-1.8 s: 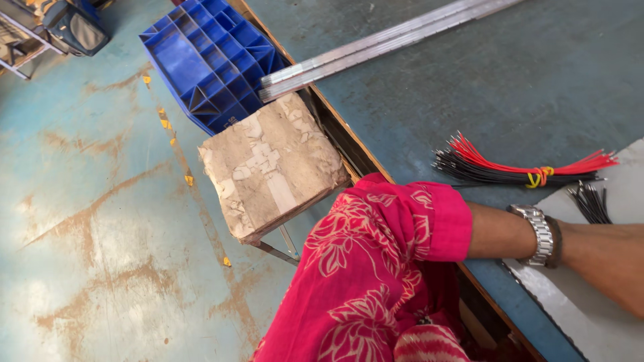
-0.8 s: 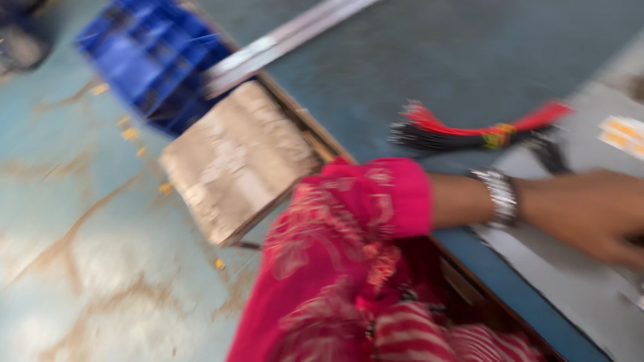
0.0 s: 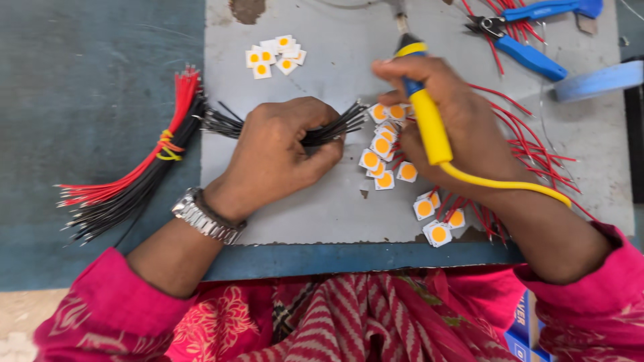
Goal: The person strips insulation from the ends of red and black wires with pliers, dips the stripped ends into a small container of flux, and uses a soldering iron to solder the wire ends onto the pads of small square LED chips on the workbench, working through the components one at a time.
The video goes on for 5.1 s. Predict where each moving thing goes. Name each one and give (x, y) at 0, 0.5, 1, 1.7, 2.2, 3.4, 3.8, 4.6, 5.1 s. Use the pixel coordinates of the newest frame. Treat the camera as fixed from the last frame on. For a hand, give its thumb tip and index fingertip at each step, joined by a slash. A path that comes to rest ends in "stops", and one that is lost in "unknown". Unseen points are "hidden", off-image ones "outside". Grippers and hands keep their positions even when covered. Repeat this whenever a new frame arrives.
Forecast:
yellow and blue soldering iron: (421, 90) (429, 98) (428, 102) (464, 87) (558, 59) (520, 117) (546, 91) (507, 106) (500, 110)
loose bunch of black wires: (285, 129) (290, 130) (294, 146) (291, 151) (293, 149) (302, 144) (289, 131) (296, 139) (295, 139)
square LED chip with red lead: hidden hidden hidden (364, 150) (360, 145) (364, 141) (356, 141) stops
left hand: (332, 141)/(332, 131) (342, 144)/(336, 133) (339, 171)/(360, 141) (333, 181)/(355, 146) (334, 171)/(357, 144) (340, 166)/(359, 144) (331, 147)/(345, 130) (330, 156)/(347, 136) (331, 155)/(346, 138)
right hand: (414, 125)/(388, 67) (419, 124)/(403, 64) (417, 130)/(400, 67) (426, 94)/(426, 60) (579, 60)/(564, 51) (525, 105)/(517, 103) (577, 67)/(564, 80) (520, 88)/(513, 90) (506, 95)/(502, 93)

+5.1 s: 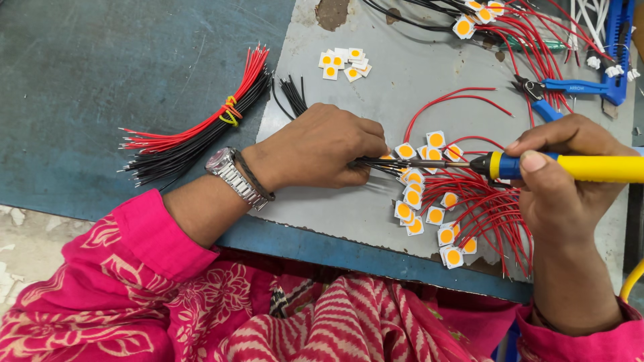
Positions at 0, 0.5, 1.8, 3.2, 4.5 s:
yellow and blue soldering iron: (523, 167) (527, 169) outside outside outside
loose bunch of black wires: (332, 146) (334, 148) (327, 149) (303, 142) (304, 143)
left hand: (361, 168)/(378, 157) (363, 169)/(376, 158) (356, 179)/(375, 160) (333, 177)/(330, 162) (335, 176)/(330, 163)
right hand: (533, 155)/(527, 153) (540, 162)/(532, 157) outside outside outside

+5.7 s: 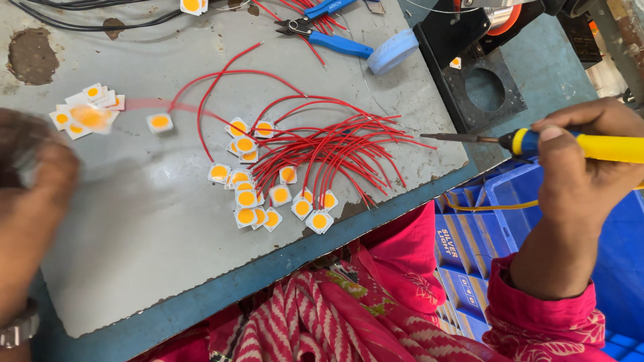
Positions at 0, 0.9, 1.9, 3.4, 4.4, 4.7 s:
yellow and blue soldering iron: (543, 144) (480, 126) (193, 78) (321, 199) (384, 190) (379, 189)
loose bunch of black wires: (15, 161) (100, 135) (10, 159) (176, 310) (188, 299) (186, 298)
square LED chip with red lead: (91, 118) (97, 83) stops
square LED chip with red lead: (159, 123) (167, 117) (167, 117) (248, 234) (254, 224) (251, 225)
left hand: (73, 165)/(65, 169) (140, 125)/(125, 122) (57, 157)/(70, 160) (233, 286)/(220, 294) (236, 276)/(226, 283) (236, 277)/(226, 282)
right hand: (555, 133)/(551, 131) (507, 136)/(492, 121) (205, 115)/(160, 82) (305, 220)/(299, 196) (395, 188)/(392, 179) (388, 183)/(386, 179)

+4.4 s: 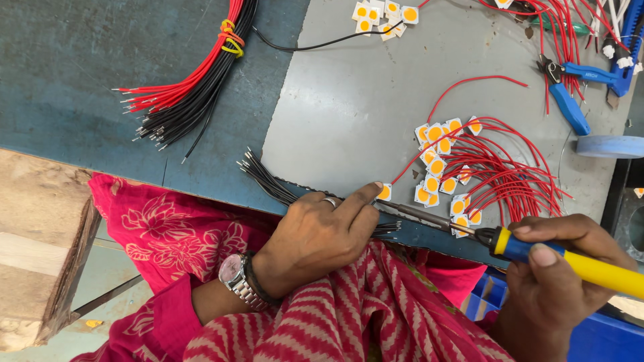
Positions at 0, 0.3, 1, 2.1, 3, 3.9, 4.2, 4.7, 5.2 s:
yellow and blue soldering iron: (523, 249) (521, 245) (534, 241) (532, 240) (546, 220) (456, 111) (458, 133) (420, 151) (422, 151)
loose bunch of black wires: (312, 209) (312, 208) (312, 208) (313, 208) (289, 124) (292, 164) (292, 166) (292, 178) (292, 182)
square LED chip with red lead: (383, 192) (382, 191) (382, 191) (382, 190) (382, 89) (415, 127) stops
square LED chip with red lead: hidden hidden hidden hidden (438, 143) (438, 143) (425, 167) (395, 183) (394, 183)
left hand: (357, 221)/(350, 221) (357, 222)/(351, 220) (356, 219)/(352, 216) (359, 219)/(354, 215) (341, 122)/(333, 102) (356, 175)/(354, 164) (356, 175)/(354, 164) (347, 193)/(351, 180) (350, 204)/(355, 185)
right hand: (542, 256)/(535, 246) (538, 247)/(532, 242) (558, 239)/(545, 239) (557, 236)/(543, 239) (552, 255)/(558, 214) (430, 163)/(444, 102) (419, 180)/(443, 137) (388, 192)/(406, 162) (382, 192)/(406, 160)

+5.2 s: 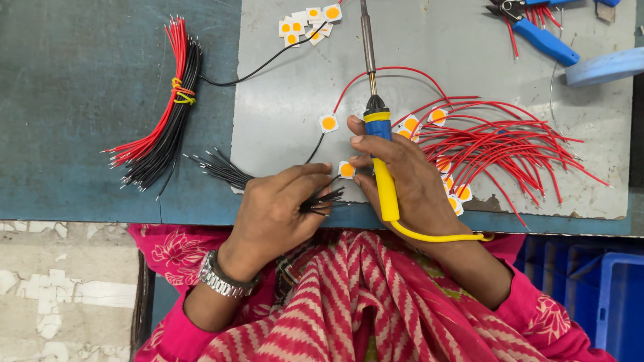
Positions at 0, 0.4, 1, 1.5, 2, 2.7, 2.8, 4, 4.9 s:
yellow and blue soldering iron: (379, 131) (378, 136) (439, 160) (499, 201) (465, 196) (476, 209) (463, 209) (525, 184) (457, 154)
loose bunch of black wires: (267, 191) (269, 192) (269, 189) (272, 191) (271, 190) (272, 192) (273, 191) (269, 190) (242, 113)
square LED chip with red lead: (347, 170) (347, 173) (346, 173) (347, 172) (347, 172) (349, 173) (349, 174) (345, 165) (318, 107)
left hand: (328, 198)/(326, 180) (327, 211)/(323, 185) (328, 213)/(324, 189) (334, 214)/(324, 190) (334, 215)/(325, 189) (336, 217)/(326, 191) (336, 217)/(328, 190) (334, 209)/(324, 178) (264, 106)/(258, 88)
right hand: (358, 180)/(359, 144) (358, 184)/(358, 149) (422, 182)/(428, 147) (529, 196)/(522, 192) (474, 188)/(472, 185) (482, 205)/(488, 202) (475, 209)/(486, 210) (563, 198)/(550, 187) (454, 183)/(459, 149)

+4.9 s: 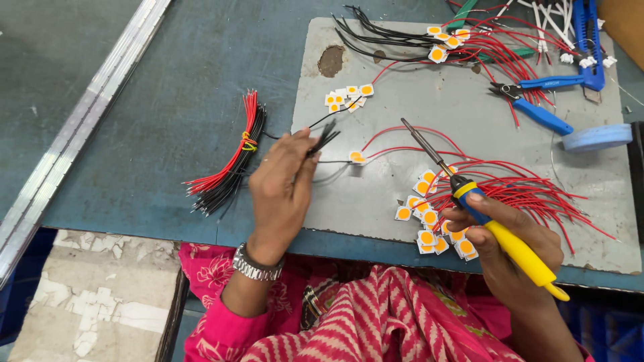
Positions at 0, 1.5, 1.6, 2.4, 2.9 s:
yellow and blue soldering iron: (473, 201) (504, 205) (502, 206) (490, 207) (494, 204)
loose bunch of black wires: (297, 161) (331, 204) (328, 206) (329, 210) (332, 216)
square LED chip with red lead: (357, 159) (347, 203) (347, 203) (347, 203) hidden
left hand: (314, 156)/(312, 143) (338, 210)/(325, 196) (342, 211)/(329, 197) (342, 203)/(342, 198) (356, 212)/(358, 209)
right hand: (472, 226)/(474, 197) (503, 234)/(506, 204) (501, 235)/(506, 205) (488, 234)/(494, 204) (492, 231)/(494, 203)

